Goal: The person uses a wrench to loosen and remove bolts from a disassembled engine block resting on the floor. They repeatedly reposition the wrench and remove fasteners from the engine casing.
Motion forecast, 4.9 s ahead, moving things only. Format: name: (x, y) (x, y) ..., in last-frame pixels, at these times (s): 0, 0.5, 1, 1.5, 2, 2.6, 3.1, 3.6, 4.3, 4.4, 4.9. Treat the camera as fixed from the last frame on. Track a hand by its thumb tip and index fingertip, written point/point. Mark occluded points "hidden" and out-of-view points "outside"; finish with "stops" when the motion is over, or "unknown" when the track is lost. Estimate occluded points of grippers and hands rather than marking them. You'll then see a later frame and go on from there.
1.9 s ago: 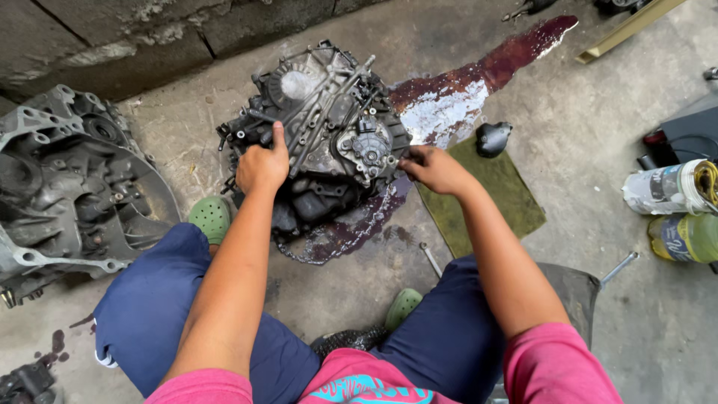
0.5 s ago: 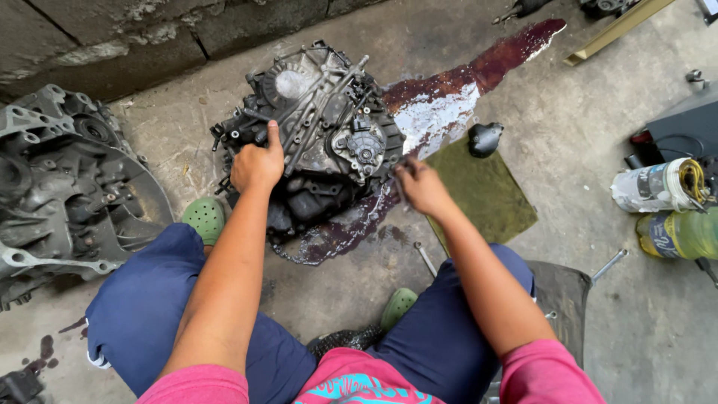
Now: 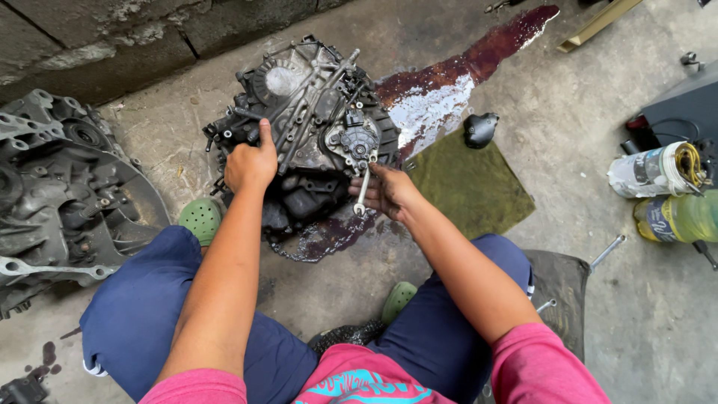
small silver combination wrench: (363, 187) (382, 158) (383, 190) (383, 186) (394, 152) (383, 184) (393, 160) (369, 183) (384, 158) (388, 147) (375, 184)
right hand: (375, 163)/(364, 168) (380, 160)/(387, 155) (378, 163)/(373, 170) (370, 159)/(368, 168) (389, 154)/(396, 147) (369, 155)/(365, 165) (390, 159)/(393, 161) (373, 156)/(366, 160) (379, 161)/(393, 158) (377, 155)/(385, 141) (378, 175)/(368, 173)

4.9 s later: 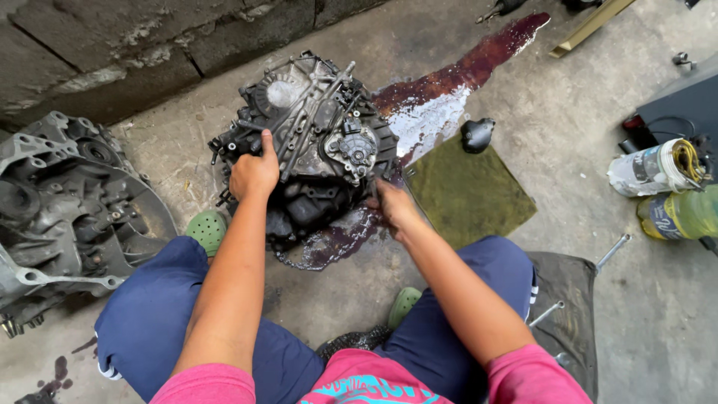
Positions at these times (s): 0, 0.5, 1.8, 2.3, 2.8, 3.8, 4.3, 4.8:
small silver combination wrench: (376, 191) (364, 205) (382, 170) (373, 173) (375, 171) hidden hidden hidden
right hand: (378, 182)/(369, 181) (360, 185)/(348, 189) (369, 173)/(380, 165) (363, 176)/(373, 165) (364, 175)/(377, 162) (361, 175)/(376, 163) (361, 174)/(377, 165) (360, 176)/(377, 170)

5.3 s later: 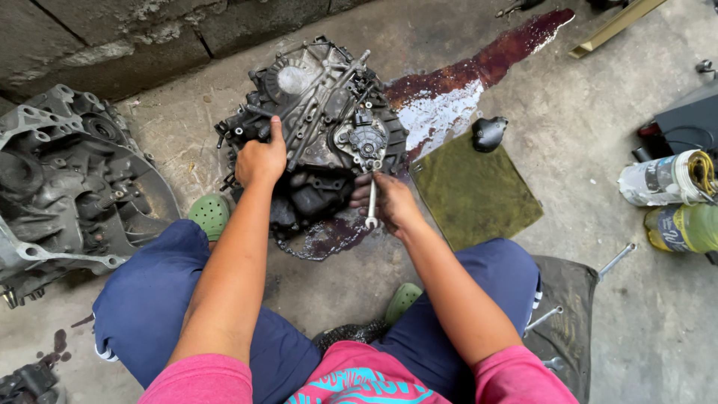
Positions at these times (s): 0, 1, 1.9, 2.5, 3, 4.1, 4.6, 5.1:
small silver combination wrench: (372, 199) (386, 158) (382, 162) (380, 164) stops
right hand: (379, 171)/(361, 182) (367, 163)/(387, 150) (370, 168)/(385, 157) stops

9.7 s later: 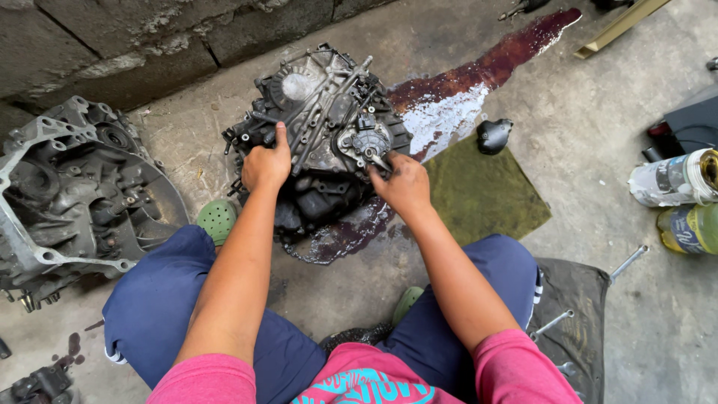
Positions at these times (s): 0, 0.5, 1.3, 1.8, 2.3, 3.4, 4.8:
small silver combination wrench: (380, 163) (381, 160) (380, 163) (381, 160) (457, 154) (431, 188) (401, 167)
left hand: (282, 122)/(269, 158) (282, 122)/(270, 159) (282, 122)/(270, 159) (282, 123)/(269, 160) (277, 132)/(262, 169) (265, 145)/(252, 178) (283, 122)/(270, 158)
right hand: (369, 169)/(387, 157) (371, 174)/(389, 156) (370, 169)/(385, 157) (377, 165)/(387, 157) (445, 155)/(441, 152) (422, 180)/(431, 180) (381, 165)/(392, 161)

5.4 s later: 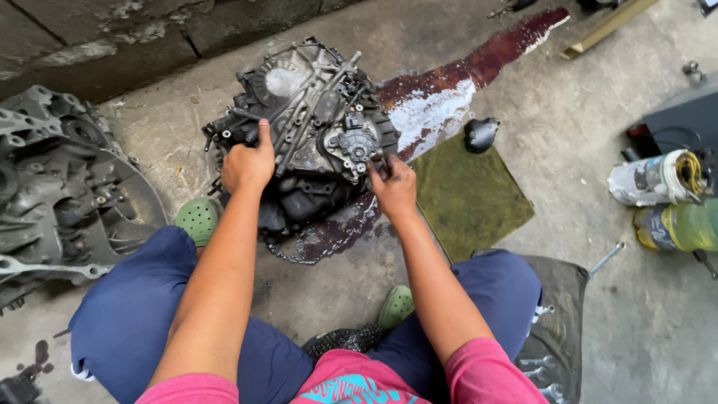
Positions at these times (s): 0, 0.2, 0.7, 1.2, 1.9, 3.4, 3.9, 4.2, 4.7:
small silver combination wrench: (385, 166) (383, 167) (388, 165) (389, 164) (383, 197) (379, 183) (362, 185) (370, 189) (382, 154)
right hand: (368, 164)/(376, 162) (367, 163)/(377, 163) (367, 165)/(377, 163) (368, 164)/(382, 168) (380, 174)/(375, 185) (379, 181)/(373, 185) (368, 170)/(357, 179) (369, 175)/(363, 190) (389, 153)/(393, 145)

